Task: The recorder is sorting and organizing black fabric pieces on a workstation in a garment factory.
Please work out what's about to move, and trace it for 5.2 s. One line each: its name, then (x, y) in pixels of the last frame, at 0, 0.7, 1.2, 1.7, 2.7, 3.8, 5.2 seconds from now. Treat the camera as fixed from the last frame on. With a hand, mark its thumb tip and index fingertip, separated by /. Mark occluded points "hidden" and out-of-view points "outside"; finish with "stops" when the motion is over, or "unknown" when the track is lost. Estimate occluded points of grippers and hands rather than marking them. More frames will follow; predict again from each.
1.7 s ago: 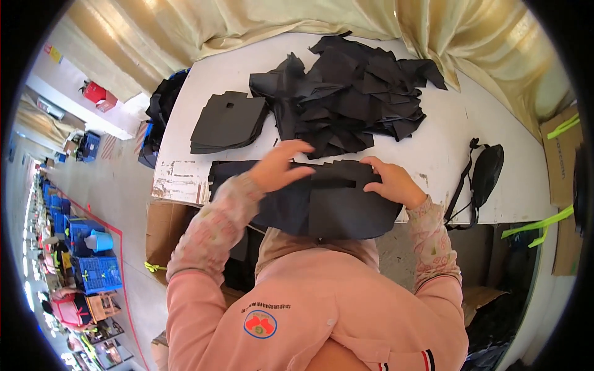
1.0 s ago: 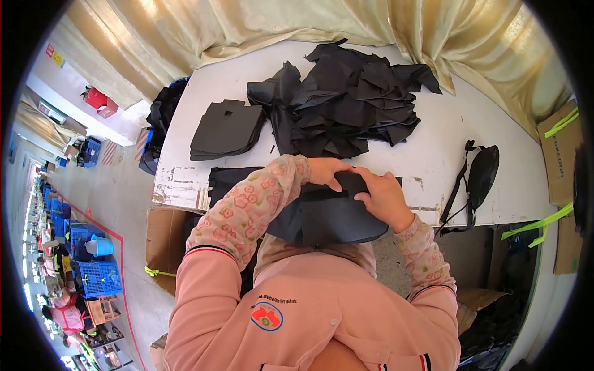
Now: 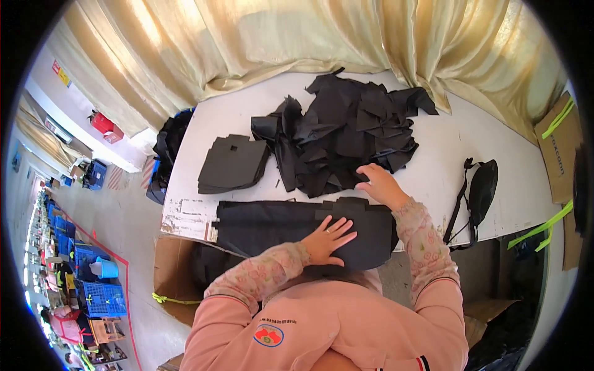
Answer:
black fabric piece with strap: (267, 127) (266, 124) (289, 102) (266, 143) (247, 249) (295, 255) (262, 246)
left hand: (342, 265)/(356, 235) (350, 268)/(358, 238) (340, 234)/(342, 212) (269, 130)/(263, 116) (246, 185)/(234, 184) (241, 218)/(242, 212) (279, 179)/(276, 186)
right hand: (361, 186)/(363, 171) (281, 150)/(278, 148) (302, 70)/(301, 64) (298, 69)/(299, 56) (319, 186)/(317, 177) (385, 236)/(386, 232) (288, 210)/(285, 191)

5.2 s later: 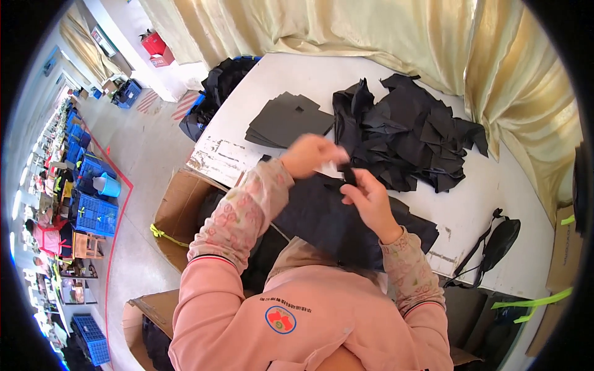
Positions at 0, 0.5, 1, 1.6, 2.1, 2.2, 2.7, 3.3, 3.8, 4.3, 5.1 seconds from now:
black fabric piece with strap: (329, 218) (322, 213) (338, 223) (361, 237) (304, 207) (313, 209) (320, 217) stops
dark grey slotted panel: (290, 121) (291, 122) (334, 153) (336, 206) (353, 218) (367, 226) (379, 239) (374, 241) (373, 241) (378, 241) (378, 241)
black fabric piece with strap: hidden hidden hidden hidden hidden hidden hidden hidden hidden (391, 126) (367, 132)
left hand: (344, 155)/(334, 161) (295, 141)/(297, 129) (299, 174)/(308, 155) (341, 192)/(345, 175) (301, 164)/(306, 159) (262, 149)/(269, 146) (355, 200)/(363, 179) (378, 226)/(390, 221) (382, 222)/(392, 209) (369, 253)/(392, 230) (364, 166)/(361, 131)
right hand: (346, 189)/(347, 170) (350, 192)/(347, 193) (362, 164)/(366, 165) (356, 191)/(350, 184) (387, 204)/(381, 191) (394, 209)/(390, 194) (396, 229)/(398, 202) (396, 234)/(400, 207) (395, 233)/(404, 205) (404, 219)/(412, 202) (385, 130)/(386, 122)

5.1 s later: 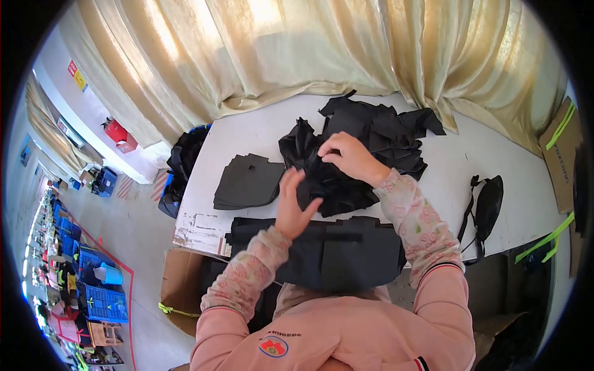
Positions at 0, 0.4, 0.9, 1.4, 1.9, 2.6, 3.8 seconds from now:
black fabric piece with strap: (313, 169) (325, 177) (294, 173) (309, 183) (323, 209) (356, 186) (401, 222)
left hand: (319, 201)/(303, 172) (305, 147)/(307, 142) (299, 171)/(300, 152) (282, 188)/(294, 182) (292, 212)/(283, 191) (268, 192)/(266, 183) (344, 252)/(343, 225)
right hand: (327, 161)/(326, 154) (355, 142)/(352, 126) (332, 213)/(339, 186) (353, 214)/(342, 183) (372, 191)/(360, 187) (439, 100)/(432, 89) (457, 137)/(443, 131)

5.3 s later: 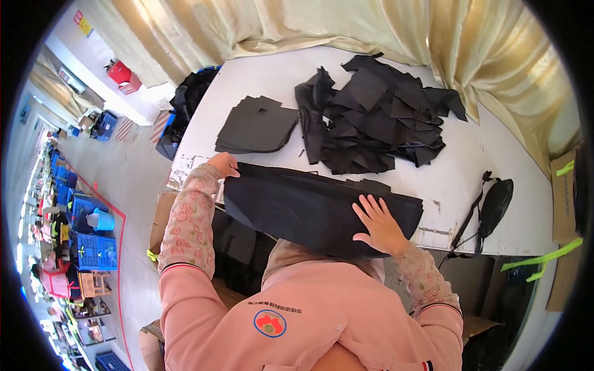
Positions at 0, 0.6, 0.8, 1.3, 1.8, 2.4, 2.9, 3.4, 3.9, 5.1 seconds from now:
black fabric piece with strap: (311, 211) (289, 213) (290, 211) (304, 214) (323, 238) (322, 279) (244, 211) (301, 235) stops
dark grey slotted panel: (257, 126) (257, 126) (256, 125) (282, 135) (323, 185) (298, 210) (327, 217) (371, 219) (369, 227) (364, 237)
left hand: (238, 177)/(234, 170) (276, 137)/(266, 119) (271, 152)/(266, 134) (255, 156)/(255, 140) (304, 230)/(315, 196) (322, 178)/(319, 175) (211, 164)/(210, 156) (297, 180)/(294, 159) (362, 207)/(374, 198) (360, 243)/(372, 209)
right hand: (356, 239)/(356, 206) (321, 179)/(320, 180) (326, 185)/(325, 185) (336, 148)/(338, 147) (346, 170)/(344, 157) (354, 181)/(339, 166) (366, 188)/(361, 170) (388, 208)/(388, 188) (383, 213)/(381, 186) (355, 170)/(353, 157)

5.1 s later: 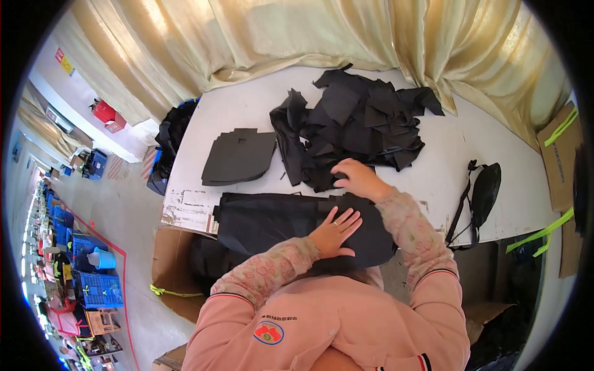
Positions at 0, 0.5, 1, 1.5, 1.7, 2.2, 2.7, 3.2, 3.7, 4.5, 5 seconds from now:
black fabric piece with strap: (327, 174) (311, 176) (319, 185) (312, 191) (315, 185) (336, 197) (333, 175) (305, 224) (306, 241) (298, 230) (280, 238)
left hand: (354, 255)/(361, 221) (274, 171)/(281, 168) (280, 184)/(269, 166) (302, 209)/(301, 189) (279, 188)/(277, 181) (317, 191)/(321, 169) (328, 164)/(333, 148) (240, 199)/(239, 192) (227, 224)/(219, 220) (226, 202)/(226, 197) (250, 178)/(243, 160)
right hand: (338, 186)/(335, 173) (303, 223)/(295, 211) (322, 261)/(308, 247) (326, 183)/(323, 168) (344, 166)/(344, 160) (363, 152)/(358, 156) (353, 170)/(354, 140) (402, 257)/(394, 248) (391, 223)/(394, 217) (351, 249)/(341, 220) (310, 214)/(307, 214)

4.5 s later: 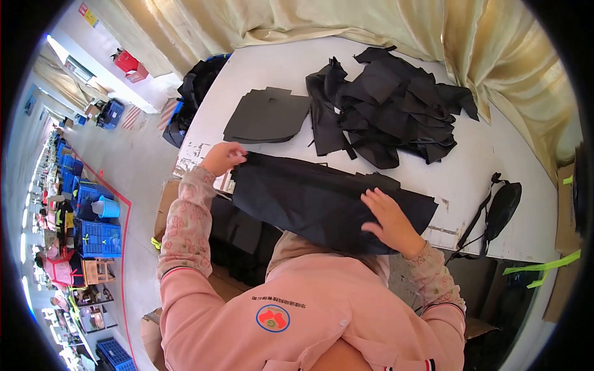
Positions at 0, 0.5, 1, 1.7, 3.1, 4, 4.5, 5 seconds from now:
black fabric piece with strap: (316, 202) (300, 209) (301, 203) (331, 215) (322, 223) stops
dark grey slotted panel: (267, 116) (267, 116) (266, 117) (331, 166) (367, 216) stops
left hand: (244, 161)/(245, 157) (272, 140)/(268, 120) (269, 143)/(270, 125) (289, 199)/(299, 180) (349, 187)/(356, 167) (370, 203)/(386, 184) (362, 148)/(359, 136) (324, 150)/(319, 142)
right hand: (367, 232)/(363, 199) (334, 187)/(331, 187) (322, 194)/(321, 193) (342, 154)/(344, 155) (388, 210)/(388, 182) (388, 211)/(393, 186) (393, 206)/(403, 182) (382, 207)/(388, 187)

